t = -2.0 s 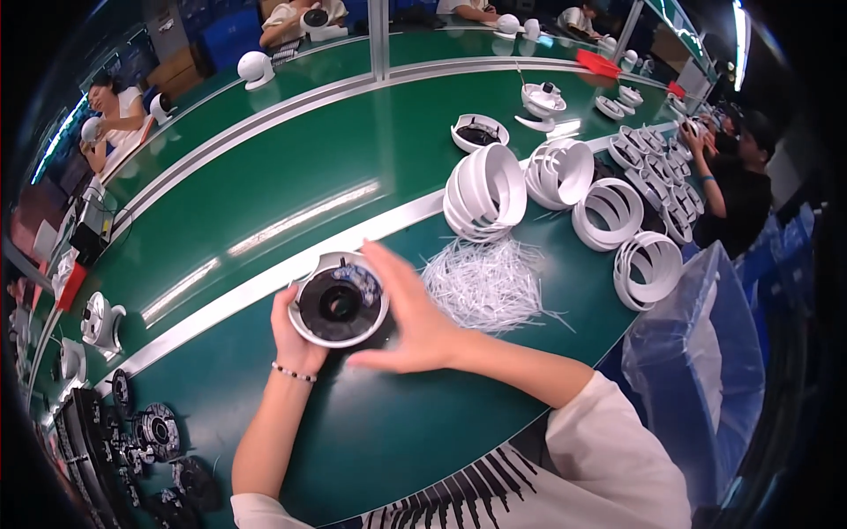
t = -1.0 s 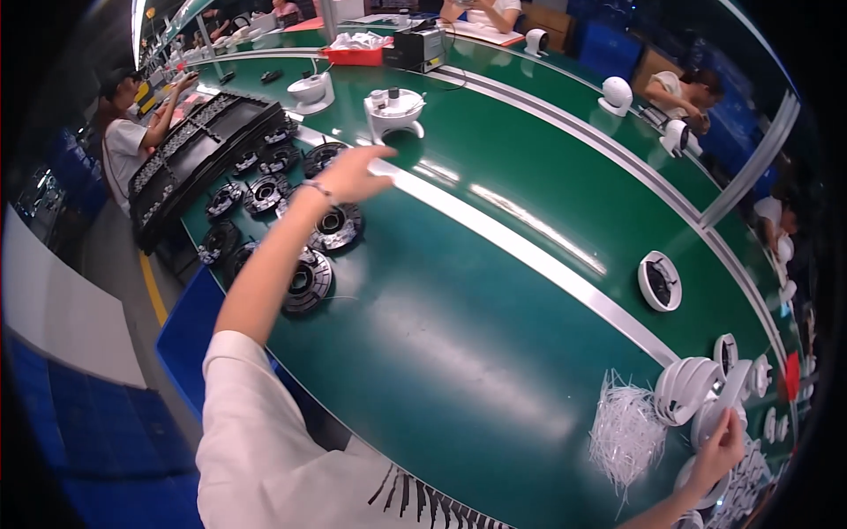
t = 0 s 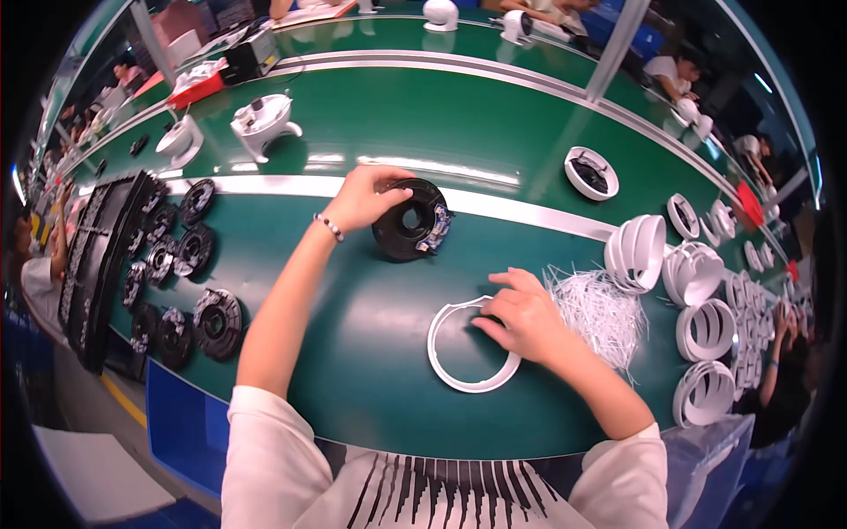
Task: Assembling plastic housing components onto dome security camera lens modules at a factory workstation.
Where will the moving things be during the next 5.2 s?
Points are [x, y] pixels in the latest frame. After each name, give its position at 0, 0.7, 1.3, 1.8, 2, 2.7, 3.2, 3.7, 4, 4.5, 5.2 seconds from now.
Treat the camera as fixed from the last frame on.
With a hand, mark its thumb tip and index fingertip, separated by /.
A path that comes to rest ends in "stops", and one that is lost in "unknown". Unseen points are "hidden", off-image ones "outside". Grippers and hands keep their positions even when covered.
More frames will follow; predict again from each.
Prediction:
white plastic housing ring: [474, 345] [477, 314] [463, 249] [453, 266] [458, 265] [487, 229] [506, 148] [557, 153] stops
black round lens module: [410, 220] [433, 228] [450, 256] [454, 266] [460, 267] [484, 229] [503, 147] [558, 152] stops
white plastic housing ring: [644, 253] [644, 253] [644, 253] [644, 253] [644, 253] [644, 253] [650, 252] [683, 248] [585, 283] [504, 364] [497, 356]
black round lens module: [218, 323] [218, 323] [218, 323] [218, 323] [218, 323] [218, 323] [218, 323] [218, 323] [218, 323] [297, 276] [389, 189]
left hand: [406, 194]/[408, 182] [415, 211]/[414, 202] [410, 224]/[459, 232] [415, 228]/[464, 237] [413, 218]/[475, 237] [463, 214]/[490, 210] [490, 133]/[473, 130] [376, 271]/[385, 232] [227, 316]/[234, 272] [276, 282]/[266, 258] [381, 218]/[390, 186]
right hand: [481, 327]/[491, 311] [460, 359]/[499, 264] [437, 293]/[503, 211] [435, 319]/[475, 221] [445, 317]/[483, 217] [468, 288]/[527, 214] [641, 253]/[663, 236] [669, 247]/[663, 241] [577, 335]/[570, 324] [555, 355]/[551, 351] [491, 408]/[487, 397]

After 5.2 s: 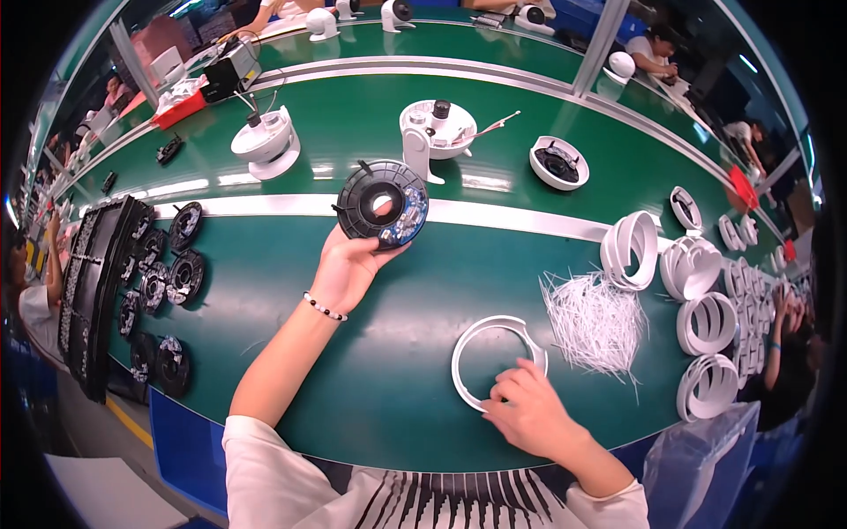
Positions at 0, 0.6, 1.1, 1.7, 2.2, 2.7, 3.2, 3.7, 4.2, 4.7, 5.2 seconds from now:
white plastic housing ring: [499, 364] [479, 351] [454, 332] [384, 258] [357, 273] [373, 276] [427, 298] [435, 299] [441, 306] [358, 148] [386, 134]
black round lens module: [383, 205] [399, 234] [378, 236] [377, 260] [354, 273] [370, 276] [422, 299] [431, 302] [439, 310] [358, 148] [386, 132]
left hand: [376, 235]/[382, 201] [381, 239]/[393, 222] [383, 264]/[379, 231] [368, 302]/[401, 258] [329, 242]/[389, 250] [361, 267]/[397, 256] [404, 259]/[447, 276] [411, 267]/[451, 282] [413, 282]/[451, 286] [312, 149]/[327, 147] [352, 151]/[319, 141]
right hand: [496, 415]/[492, 405] [463, 393]/[503, 300] [445, 379]/[474, 298] [372, 314]/[429, 220] [361, 327]/[392, 235] [376, 321]/[395, 247] [450, 313]/[443, 295] [459, 314]/[450, 298] [462, 324]/[463, 303] [612, 281]/[623, 257] [615, 247]/[625, 245]

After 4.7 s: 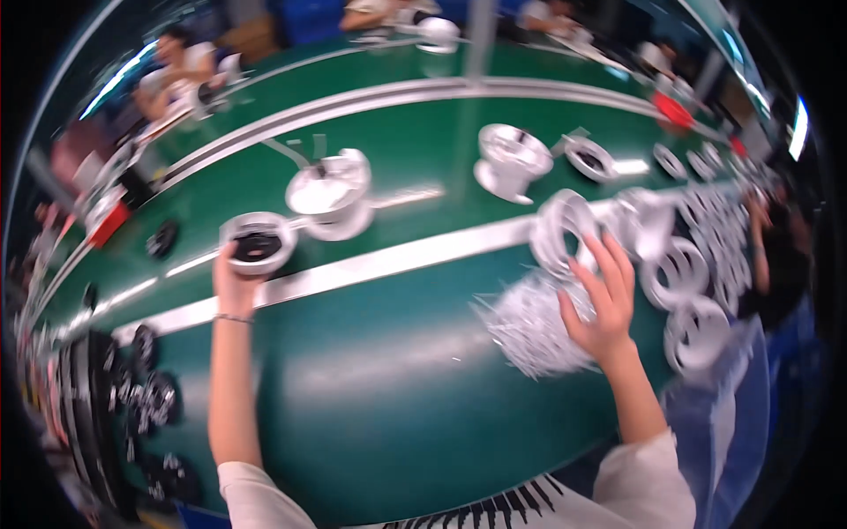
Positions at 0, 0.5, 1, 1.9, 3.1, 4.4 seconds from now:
white plastic housing ring: [257, 246] [454, 185] stops
black round lens module: [257, 246] [453, 185] stops
white plastic housing ring: [573, 233] [581, 230] [556, 185] [428, 380] [426, 403] [395, 342]
black round lens module: [160, 398] [160, 398] [160, 398] [281, 341] [325, 313] [390, 338]
left hand: [226, 243]/[241, 233] [265, 232]/[233, 228] [189, 400]/[162, 382] [303, 364]/[286, 356] [301, 306]/[300, 294] [340, 311]/[392, 299]
right hand: [569, 291]/[574, 266] [565, 241]/[575, 235] [580, 246]/[576, 236] [436, 373]/[438, 364] [437, 452]/[397, 373] [399, 396]/[406, 281]

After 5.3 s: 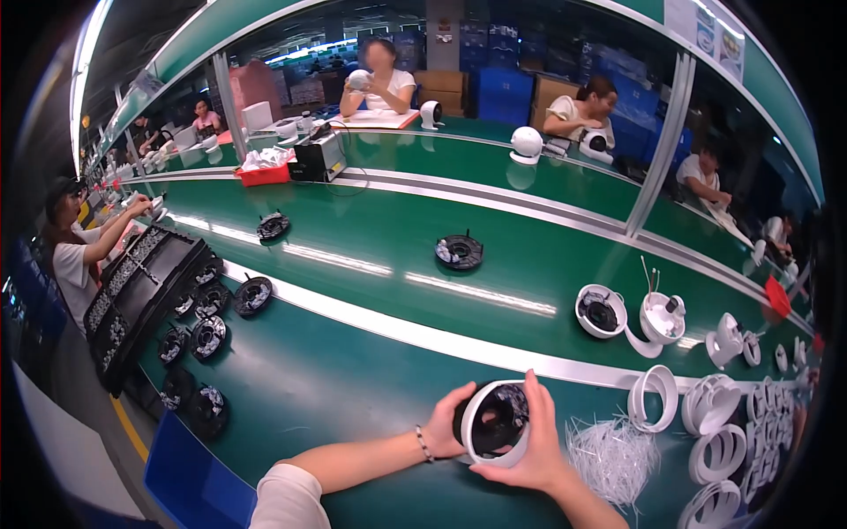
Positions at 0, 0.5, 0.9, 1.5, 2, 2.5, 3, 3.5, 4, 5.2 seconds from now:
white plastic housing ring: [500, 423] [479, 433] [473, 415] [469, 408] [475, 404] [470, 405] [480, 403] [484, 402] [468, 404] [483, 405]
black round lens module: [490, 419] [477, 426] [467, 413] [466, 408] stops
left hand: [471, 382]/[507, 391] [460, 391]/[498, 400] [442, 371]/[489, 386] [442, 371]/[482, 377] [444, 367]/[483, 376] [449, 367]/[484, 375] [441, 363]/[486, 372] [449, 364]/[491, 374] [443, 362]/[481, 370] [448, 353]/[496, 377]
right hand: [477, 467]/[527, 383] [461, 473]/[497, 400] [459, 461]/[500, 371] [452, 454]/[496, 367] [458, 448]/[503, 360] [458, 446]/[495, 362] [467, 448]/[506, 355] [468, 449]/[511, 356] [463, 446]/[493, 364] [477, 451]/[516, 356]

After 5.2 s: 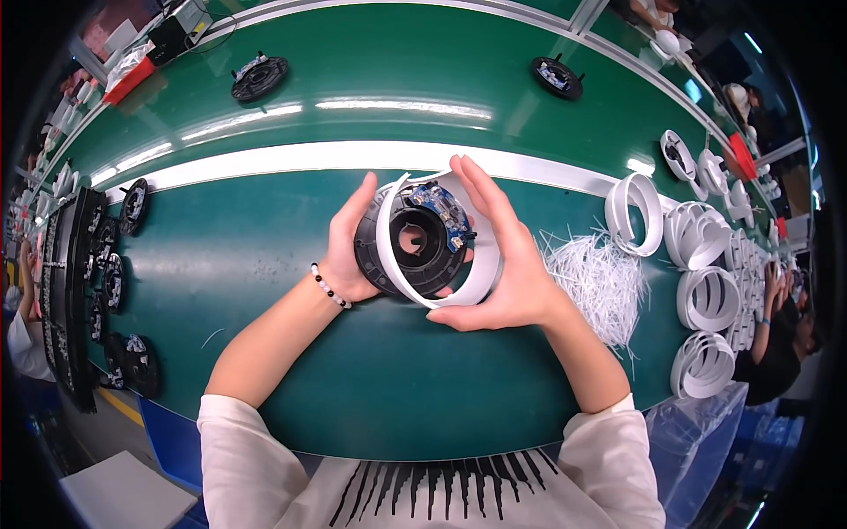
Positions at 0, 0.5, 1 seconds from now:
left hand: [367, 170]/[447, 192] [381, 180]/[443, 193] [370, 178]/[442, 187]
right hand: [444, 312]/[474, 157] [433, 318]/[465, 166] [424, 315]/[453, 174]

